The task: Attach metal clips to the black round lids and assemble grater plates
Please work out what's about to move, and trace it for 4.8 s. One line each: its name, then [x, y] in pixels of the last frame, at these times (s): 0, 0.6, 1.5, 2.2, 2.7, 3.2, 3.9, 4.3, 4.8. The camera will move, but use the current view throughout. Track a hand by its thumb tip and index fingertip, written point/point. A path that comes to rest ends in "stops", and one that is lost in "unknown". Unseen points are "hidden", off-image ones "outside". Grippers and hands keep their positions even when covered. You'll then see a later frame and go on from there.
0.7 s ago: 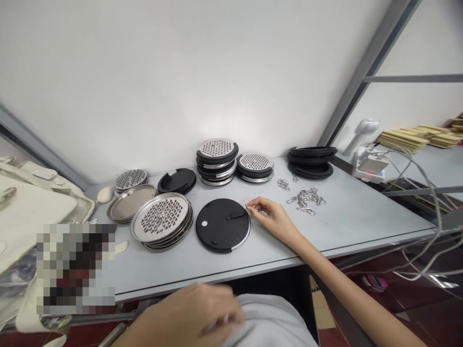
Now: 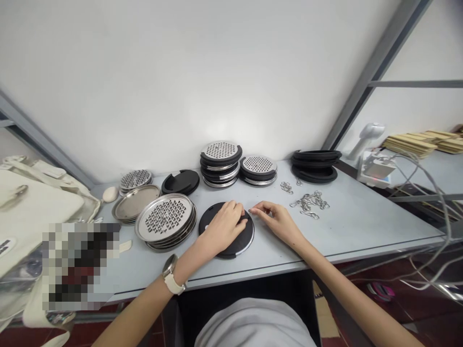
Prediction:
round black lid with grater plate: [226, 229] [232, 241] stops
right hand: [253, 209]/[253, 216] [250, 213]/[246, 214] [249, 213]/[257, 222] [253, 217]/[255, 225] [253, 218]/[253, 225] [252, 218]/[254, 226] stops

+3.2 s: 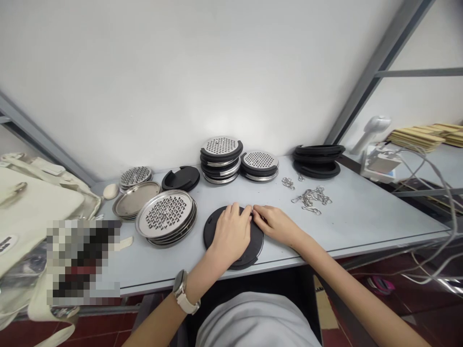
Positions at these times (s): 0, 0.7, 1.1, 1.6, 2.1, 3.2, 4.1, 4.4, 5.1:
right hand: [253, 214]/[255, 222] [254, 213]/[254, 221] [254, 214]/[255, 222] [255, 214]/[257, 223] [255, 214]/[260, 224] [256, 212]/[259, 222] [257, 216]/[261, 225] [260, 210]/[265, 220] [280, 194]/[276, 194]

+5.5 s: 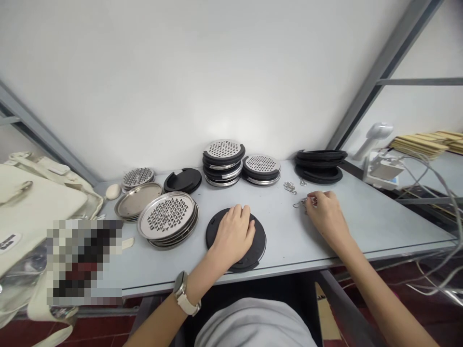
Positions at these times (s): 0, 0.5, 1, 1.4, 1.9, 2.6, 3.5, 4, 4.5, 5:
round black lid with grater plate: [236, 239] [236, 239] [241, 252] [278, 225] [275, 156] [264, 159] stops
left hand: [253, 221]/[251, 221] [242, 217]/[250, 220] [243, 219]/[250, 222] [225, 197]/[231, 201] [234, 204]/[238, 209] [244, 210]/[248, 219] [207, 199]/[208, 207] unknown
right hand: [309, 199]/[306, 195] [253, 283]/[244, 228] [250, 274]/[237, 242] [287, 219]/[286, 216] [288, 148]/[288, 154] [276, 158]/[278, 162] [277, 164]/[282, 156] stops

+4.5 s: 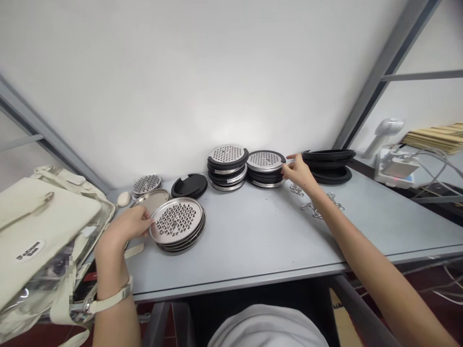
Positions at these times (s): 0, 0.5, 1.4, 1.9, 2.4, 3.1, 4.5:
rimmed perforated steel plate: [176, 220] [175, 217] [260, 222] [287, 213] stops
plain round steel tray: [150, 204] [150, 204] [150, 204] [150, 204] [163, 201] [189, 194] [235, 230]
left hand: [154, 220]/[148, 224] [156, 210]/[150, 215] [236, 214]/[238, 217] [154, 205]/[153, 202] unknown
right hand: [283, 167]/[285, 159] [282, 167]/[285, 159] [282, 167]/[285, 159] [282, 167]/[284, 159] [282, 167]/[284, 160] [270, 176]/[269, 178] [255, 198]/[264, 205]

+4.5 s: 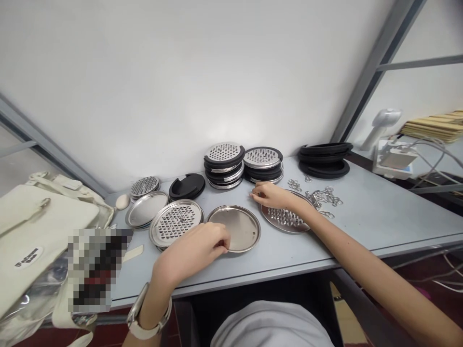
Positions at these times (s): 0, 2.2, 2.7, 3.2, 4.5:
small perforated grater disc: [145, 185] [148, 174] [215, 199] [235, 230] [228, 231]
left hand: [224, 247]/[225, 257] [157, 180]/[148, 180] [210, 214]/[205, 209] [236, 248]/[233, 242] [219, 251]/[221, 251]

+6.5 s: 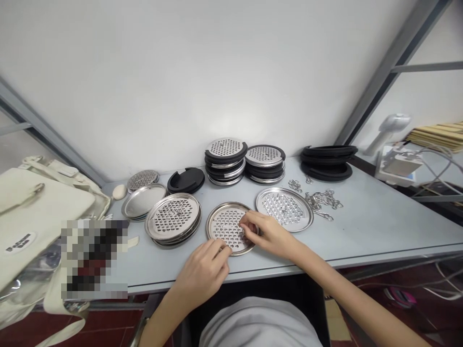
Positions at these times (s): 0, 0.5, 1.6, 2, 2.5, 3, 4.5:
plain round steel tray: [231, 228] [236, 233] [238, 246] [238, 248] [240, 250] [242, 253] [243, 255]
small perforated grater disc: [232, 228] [234, 234] [237, 245] [237, 246] [240, 248] stops
left hand: [222, 260]/[231, 259] [214, 244]/[215, 234] [209, 244]/[206, 234] [209, 242]/[206, 235] [209, 243]/[207, 239] [210, 244]/[209, 241] [211, 242]/[222, 233]
right hand: [245, 227]/[244, 232] [243, 225]/[240, 227] [223, 235]/[222, 236] [218, 233]/[217, 235] [215, 227]/[222, 235] [214, 221]/[222, 235] [224, 203]/[221, 216]

